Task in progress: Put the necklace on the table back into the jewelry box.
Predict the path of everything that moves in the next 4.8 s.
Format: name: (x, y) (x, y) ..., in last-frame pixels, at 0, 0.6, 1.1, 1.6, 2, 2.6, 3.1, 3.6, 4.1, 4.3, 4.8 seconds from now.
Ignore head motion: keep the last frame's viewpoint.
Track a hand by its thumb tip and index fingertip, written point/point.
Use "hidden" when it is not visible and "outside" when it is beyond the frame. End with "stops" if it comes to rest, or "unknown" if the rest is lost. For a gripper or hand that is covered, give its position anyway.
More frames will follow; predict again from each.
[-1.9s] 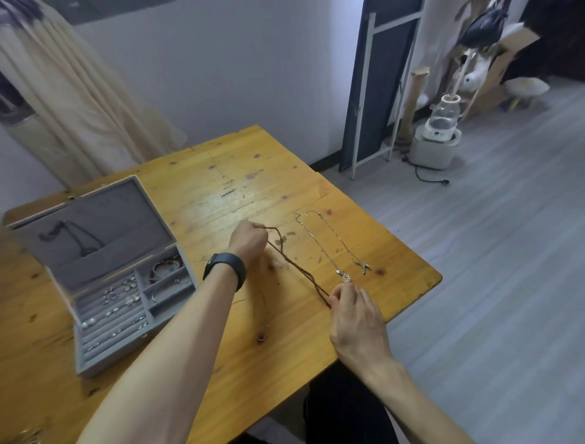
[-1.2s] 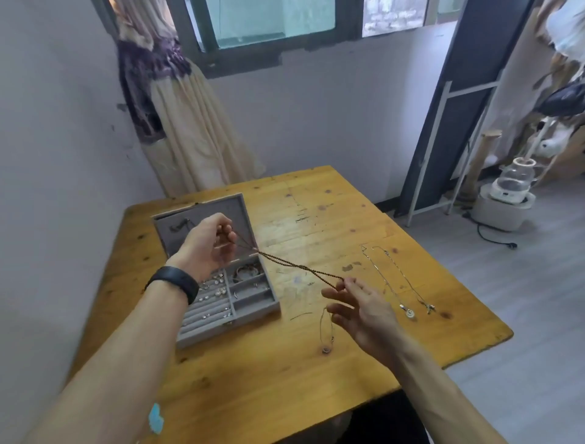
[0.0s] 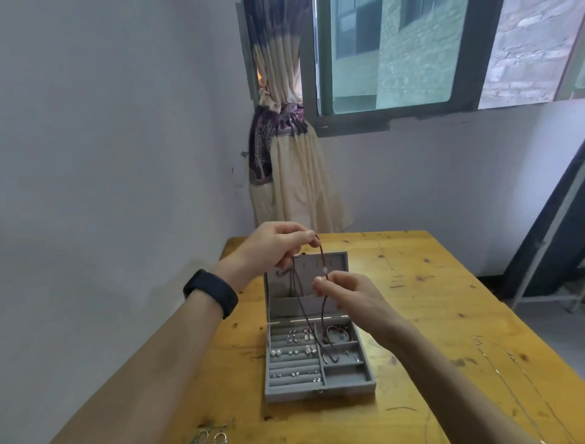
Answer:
brown cord necklace: (315, 298) (337, 280) (345, 258) (325, 263) (308, 272) (316, 277) (304, 285) (309, 282) stops
left hand: (313, 231)/(320, 245) (284, 258)/(287, 262) (310, 276)/(304, 279) (310, 288)/(305, 285) (304, 278)/(299, 279) (310, 262)/(308, 265) (306, 269)/(299, 270) (305, 264)/(296, 265) (302, 270)/(295, 265) (303, 269)/(295, 265) (299, 273)/(296, 268)
right hand: (315, 278)/(313, 292) (387, 281)/(384, 285) (385, 226)/(382, 228) (329, 222)/(326, 223) (309, 253)/(304, 253) (314, 262)/(312, 258) (310, 263)/(310, 263) (311, 259)/(317, 263) (324, 284)/(323, 280) (325, 297)/(327, 288) (321, 305)/(323, 291)

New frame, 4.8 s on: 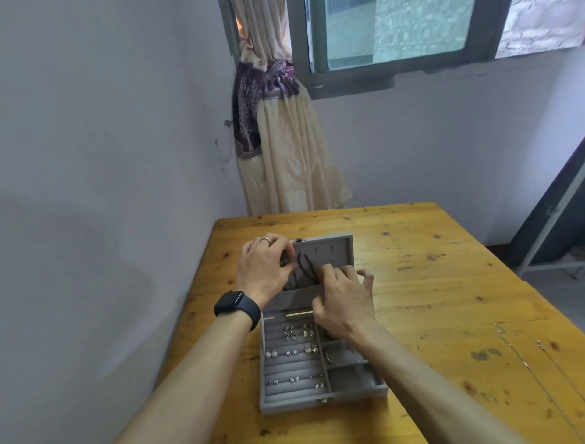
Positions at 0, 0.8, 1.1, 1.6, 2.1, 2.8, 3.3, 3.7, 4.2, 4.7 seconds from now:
thin chain necklace with cross-shaped pendant: (559, 368) (559, 368) (559, 368) (556, 385) (559, 388) (453, 357) (374, 322) (347, 276) (322, 244) (327, 255)
left hand: (295, 261)/(290, 256) (361, 308)/(364, 286) (478, 407)/(479, 377) (555, 441)/(515, 382) outside (459, 331)/(463, 333) (374, 283)/(374, 280) (344, 238)/(348, 235) (322, 213)/(327, 210) (331, 233)/(335, 230)
right hand: (321, 298)/(323, 281) (431, 368)/(427, 343) outside/(570, 436) outside outside (540, 441)/(533, 443) (414, 391)/(412, 396) (368, 317)/(369, 315) (335, 265)/(335, 264) (330, 275)/(328, 272)

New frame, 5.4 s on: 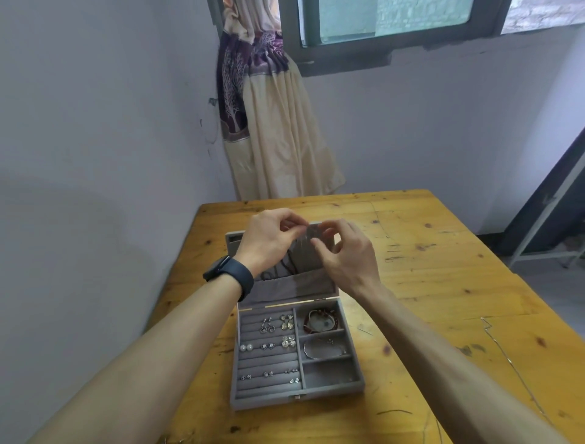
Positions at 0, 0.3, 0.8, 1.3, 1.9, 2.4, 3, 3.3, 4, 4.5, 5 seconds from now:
thin chain necklace with cross-shaped pendant: (311, 238) (308, 243) (300, 243) (299, 244) (301, 246) (309, 252) (307, 253) (304, 257) (306, 267) (309, 270) (309, 273)
left hand: (305, 226)/(308, 223) (306, 235)/(310, 230) (291, 235)/(288, 234) (290, 236)/(286, 235) (290, 243)/(290, 239) (292, 243)/(291, 238) (285, 243)/(290, 239) (283, 243)/(289, 236) (281, 241)/(288, 235) (274, 246)/(286, 243) (276, 249)/(286, 243)
right hand: (314, 239)/(318, 230) (306, 238)/(304, 235) (306, 238)/(310, 239) (306, 236)/(313, 238) (309, 253)/(314, 252) (320, 261)/(322, 258) (316, 256)/(318, 261) (310, 269)/(312, 274) (319, 281)/(319, 275) (311, 275)/(323, 276) (318, 286)/(324, 286)

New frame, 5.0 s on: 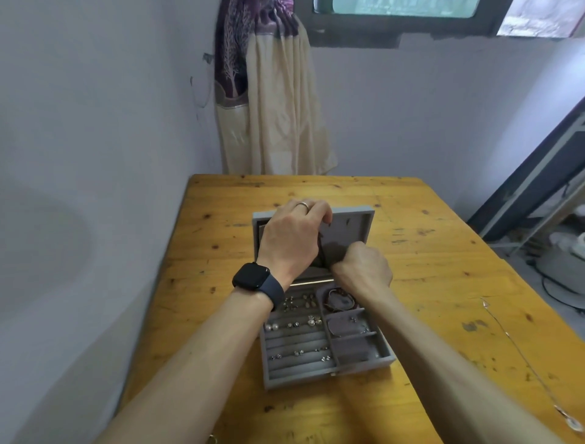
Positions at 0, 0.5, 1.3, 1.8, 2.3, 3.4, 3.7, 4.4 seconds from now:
thin chain necklace with cross-shaped pendant: (334, 253) (333, 256) (345, 228) (365, 210) (356, 227) (341, 227) (342, 224) (332, 219)
left hand: (309, 226)/(324, 220) (310, 227)/(323, 222) (325, 238)/(326, 223) (341, 227)/(341, 228) (321, 235)/(319, 239) (336, 204)/(333, 205) (339, 211)/(335, 211) (324, 209)/(314, 210)
right hand: (343, 266)/(350, 265) (337, 256)/(335, 259) (347, 227)/(344, 227) (385, 198)/(381, 199) (394, 217)/(388, 219) (340, 244)/(339, 245) (339, 220)/(334, 218) (336, 219)/(338, 223)

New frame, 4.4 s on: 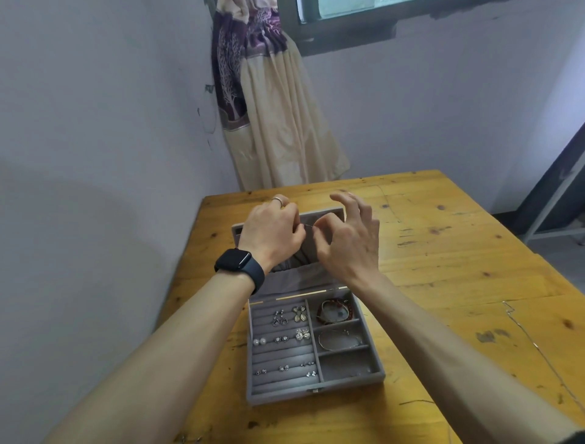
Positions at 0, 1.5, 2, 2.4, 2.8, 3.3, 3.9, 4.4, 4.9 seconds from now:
thin chain necklace with cross-shaped pendant: (309, 231) (312, 241) stops
left hand: (302, 220)/(294, 223) (304, 228)/(296, 215) (292, 224)/(301, 207) (274, 230)/(304, 203) (279, 232)/(306, 204) (283, 239)/(298, 209) (352, 345)/(364, 314) outside/(437, 427) outside/(431, 417)
right hand: (316, 229)/(320, 233) (320, 251)/(323, 255) (330, 286)/(327, 257) (337, 301)/(332, 258) (340, 304)/(335, 260) (344, 306)/(338, 262) (479, 380)/(473, 346) outside outside

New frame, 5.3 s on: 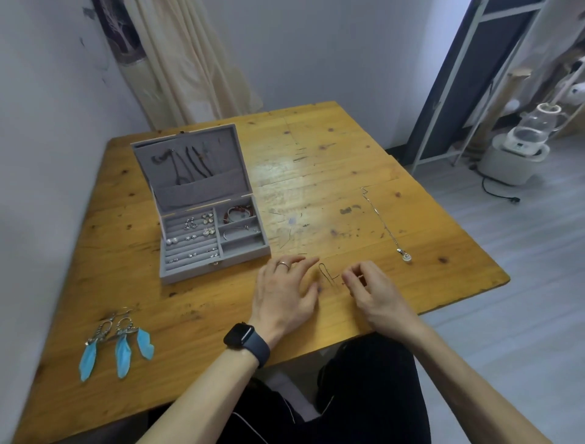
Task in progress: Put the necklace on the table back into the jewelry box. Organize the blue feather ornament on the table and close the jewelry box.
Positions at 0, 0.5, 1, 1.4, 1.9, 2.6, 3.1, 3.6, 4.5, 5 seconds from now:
silver necklace with round pendant: (385, 226) (385, 226) (379, 226) (375, 216) (374, 213) (374, 209) (371, 160) (369, 156) (356, 163) (348, 158)
small thin dark chain loop: (329, 274) (393, 220) (382, 141) (367, 129) (366, 147) stops
left hand: (317, 282)/(317, 256) (346, 234)/(347, 229) (366, 181)/(359, 182) (358, 171)/(356, 175) (352, 166)/(354, 171) (352, 166)/(354, 170) (362, 124)/(363, 125) (335, 141)/(334, 138) (323, 171)/(322, 171) (296, 225)/(299, 206)
right hand: (343, 272)/(345, 283) (395, 205)/(392, 218) (384, 124)/(380, 138) (371, 108)/(368, 124) (384, 136)/(384, 147) (377, 151)/(377, 156) (371, 189)/(367, 193) (407, 160)/(408, 161) (390, 160)/(386, 153) (335, 219)/(330, 207)

